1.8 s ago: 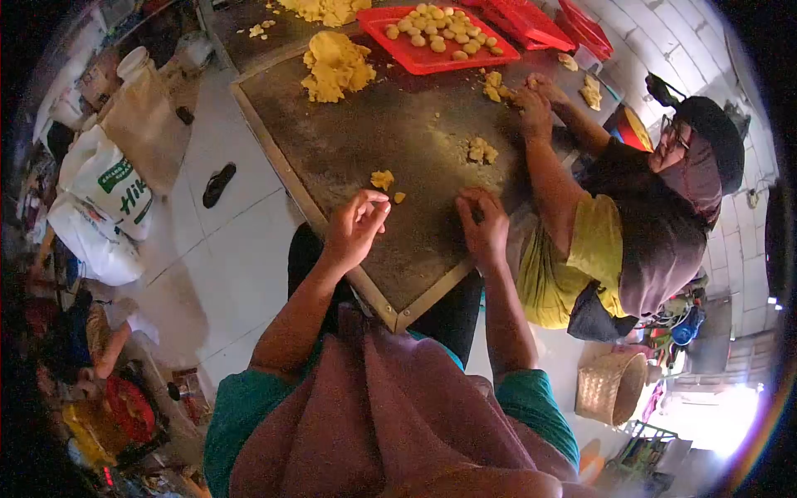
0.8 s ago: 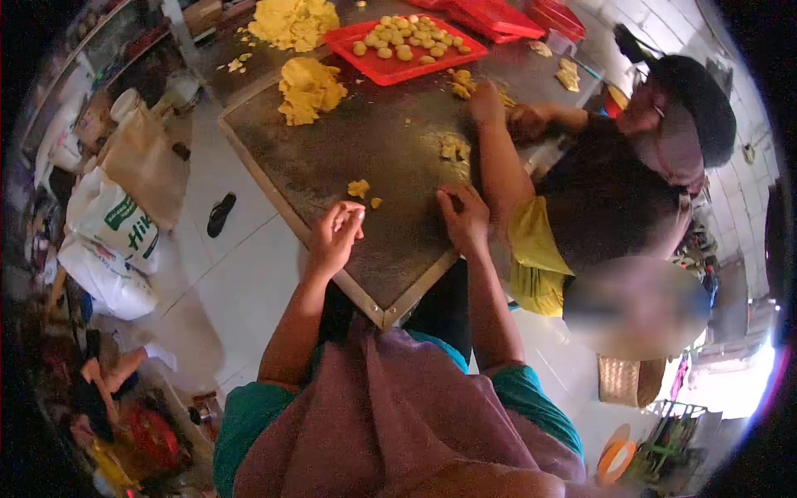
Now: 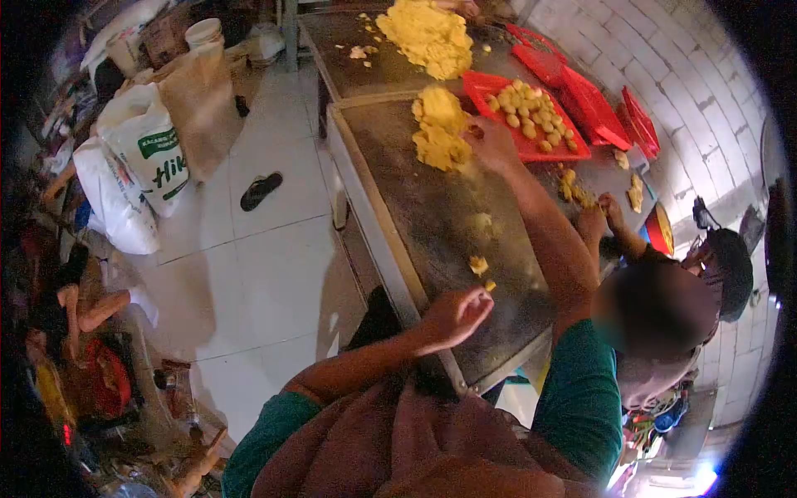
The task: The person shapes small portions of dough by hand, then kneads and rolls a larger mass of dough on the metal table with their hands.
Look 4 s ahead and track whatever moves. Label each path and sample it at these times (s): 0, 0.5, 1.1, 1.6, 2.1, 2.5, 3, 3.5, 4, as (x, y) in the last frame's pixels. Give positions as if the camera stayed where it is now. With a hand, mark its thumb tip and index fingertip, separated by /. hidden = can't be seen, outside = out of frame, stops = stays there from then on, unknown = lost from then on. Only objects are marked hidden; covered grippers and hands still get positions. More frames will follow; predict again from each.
large yellow dough lump: hidden (422, 100) (428, 109) (491, 165) (513, 226) (513, 230) (519, 235) hidden hidden
left hand: (491, 307)/(486, 307) (489, 310)/(483, 307) (489, 309)/(482, 306) (486, 304)/(482, 303) (483, 303)/(479, 299) (487, 302)/(482, 302) (494, 304)/(489, 261) (488, 300)/(487, 285) (488, 299)/(487, 288)
right hand: (462, 135)/(467, 122) (431, 119)/(424, 90) (443, 127)/(447, 103) (489, 174)/(493, 142) (510, 222)/(508, 204) (510, 228)/(510, 214) (479, 186)/(482, 165) (417, 148)/(450, 117) (431, 139)/(449, 128)

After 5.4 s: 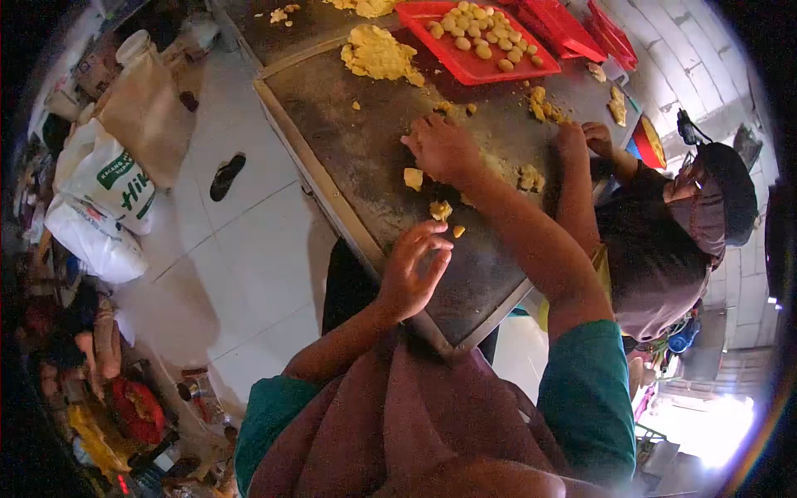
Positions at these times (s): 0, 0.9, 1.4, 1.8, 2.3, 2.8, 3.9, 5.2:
large yellow dough lump: hidden (438, 171) (472, 179) (466, 183) (463, 193) (437, 193) (458, 200) (460, 186)
left hand: (447, 253)/(445, 247) (433, 229)/(430, 220) (467, 154)/(461, 138) (483, 143)/(468, 148) (481, 135)/(455, 149) (419, 121)/(423, 107) (465, 117)/(445, 147) (467, 143)/(453, 138)
right hand: (409, 139)/(419, 129) (435, 164)/(436, 142) (487, 156)/(479, 145) (473, 145)/(467, 137) (473, 146)/(468, 144) (436, 166)/(440, 155) (480, 175)/(487, 147) (455, 148)/(460, 138)

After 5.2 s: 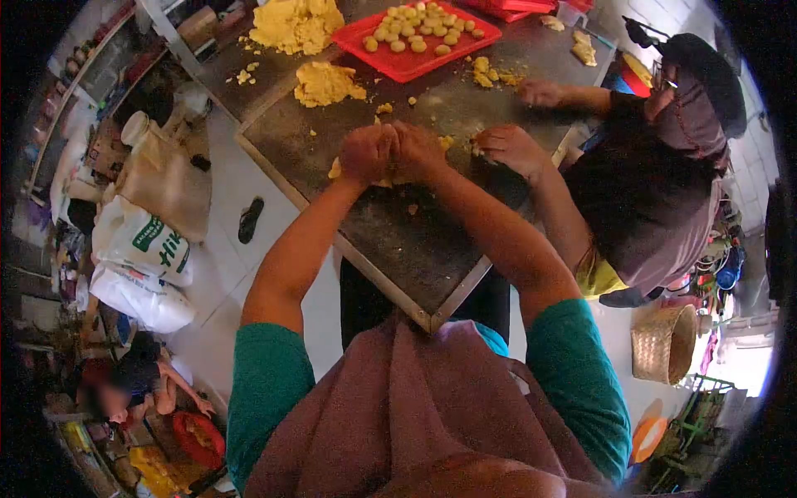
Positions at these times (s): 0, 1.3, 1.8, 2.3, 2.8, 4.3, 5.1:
large yellow dough lump: (394, 169) (399, 204) (397, 203) (393, 189) (387, 190) (388, 171) (398, 189)
left hand: (391, 132)/(386, 132) (385, 178)/(387, 165) (408, 161)/(399, 164) (400, 135)/(393, 150) (383, 165)/(368, 136) (356, 103)/(365, 115) (401, 192)/(399, 181)
right hand: (389, 140)/(395, 130) (389, 170)/(386, 152) (394, 174)/(395, 165) (388, 136)/(392, 145) (380, 170)/(389, 169) (382, 171)/(384, 153) (399, 192)/(397, 170)

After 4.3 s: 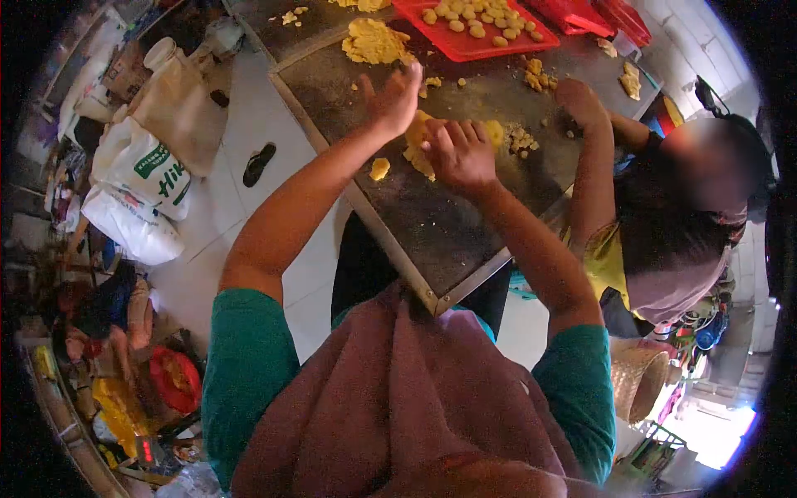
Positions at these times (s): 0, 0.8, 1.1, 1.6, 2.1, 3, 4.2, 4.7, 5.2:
large yellow dough lump: (433, 144) (434, 164) (434, 170) (440, 158) (423, 189) (429, 153) (427, 173) (440, 154) (432, 160)
left hand: (417, 68)/(418, 83) (440, 169)/(440, 157) (444, 112)/(430, 129) (453, 160)/(430, 129) (423, 154)/(417, 143) (444, 133)/(432, 122) (437, 119)/(425, 133) (436, 174)/(423, 140) (435, 140)/(425, 125)
right hand: (427, 143)/(433, 125) (436, 168)/(438, 145) (436, 133)/(439, 125) (448, 117)/(453, 108) (426, 168)/(428, 139) (439, 123)/(440, 105) (434, 118)/(437, 131) (467, 111)/(475, 108) (444, 135)/(437, 136)

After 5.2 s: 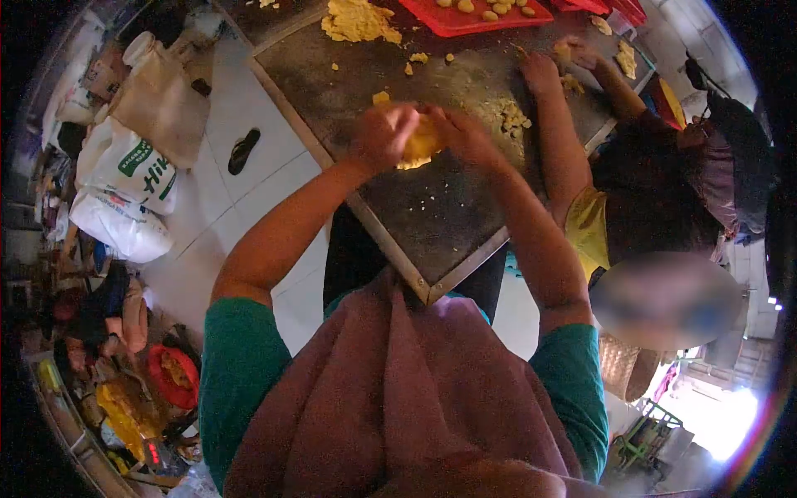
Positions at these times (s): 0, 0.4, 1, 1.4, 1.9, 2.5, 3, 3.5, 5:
large yellow dough lump: (420, 141) (417, 157) (418, 157) (427, 180) (425, 170) (422, 160) (416, 179) (410, 182) (440, 167)
left hand: (422, 119)/(411, 104) (427, 121)/(408, 120) (432, 120)/(418, 99) (440, 175)/(426, 144) (435, 147)/(423, 149) (440, 106)/(428, 113) (403, 124)/(403, 97) (433, 138)/(424, 142) (456, 141)/(457, 118)
right hand: (432, 113)/(425, 114) (418, 104)/(417, 114) (426, 100)/(426, 95) (420, 138)/(426, 132) (423, 149)/(426, 122) (431, 101)/(427, 101) (422, 152)/(425, 149) (419, 146)/(420, 133) (525, 90)/(467, 77)

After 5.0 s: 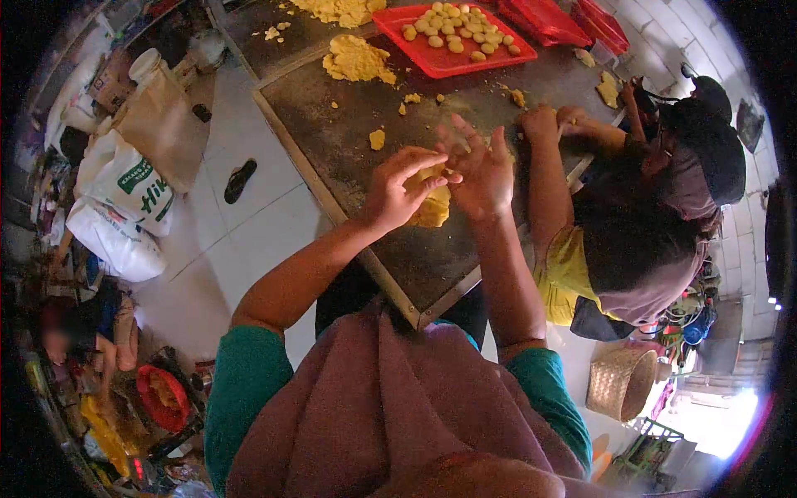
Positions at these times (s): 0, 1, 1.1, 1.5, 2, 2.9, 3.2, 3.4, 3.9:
large yellow dough lump: (428, 199) (428, 199) (428, 199) (422, 197) (426, 204) (398, 180) (404, 182) (404, 187) (434, 196)
left hand: (443, 178)/(444, 158) (431, 172)/(430, 157) (430, 177)/(424, 158) (461, 200)/(427, 153) (448, 151)/(423, 165) (333, 160)/(346, 143) (346, 166)/(345, 146) (336, 166)/(334, 144) (325, 167)/(334, 147)
right hand: (505, 129)/(454, 119) (468, 109)/(439, 123) (442, 112)/(427, 138) (445, 113)/(425, 145) (458, 120)/(436, 144) (387, 190)/(403, 153) (385, 175)/(408, 161) (386, 178)/(410, 167) (417, 178)/(441, 170)

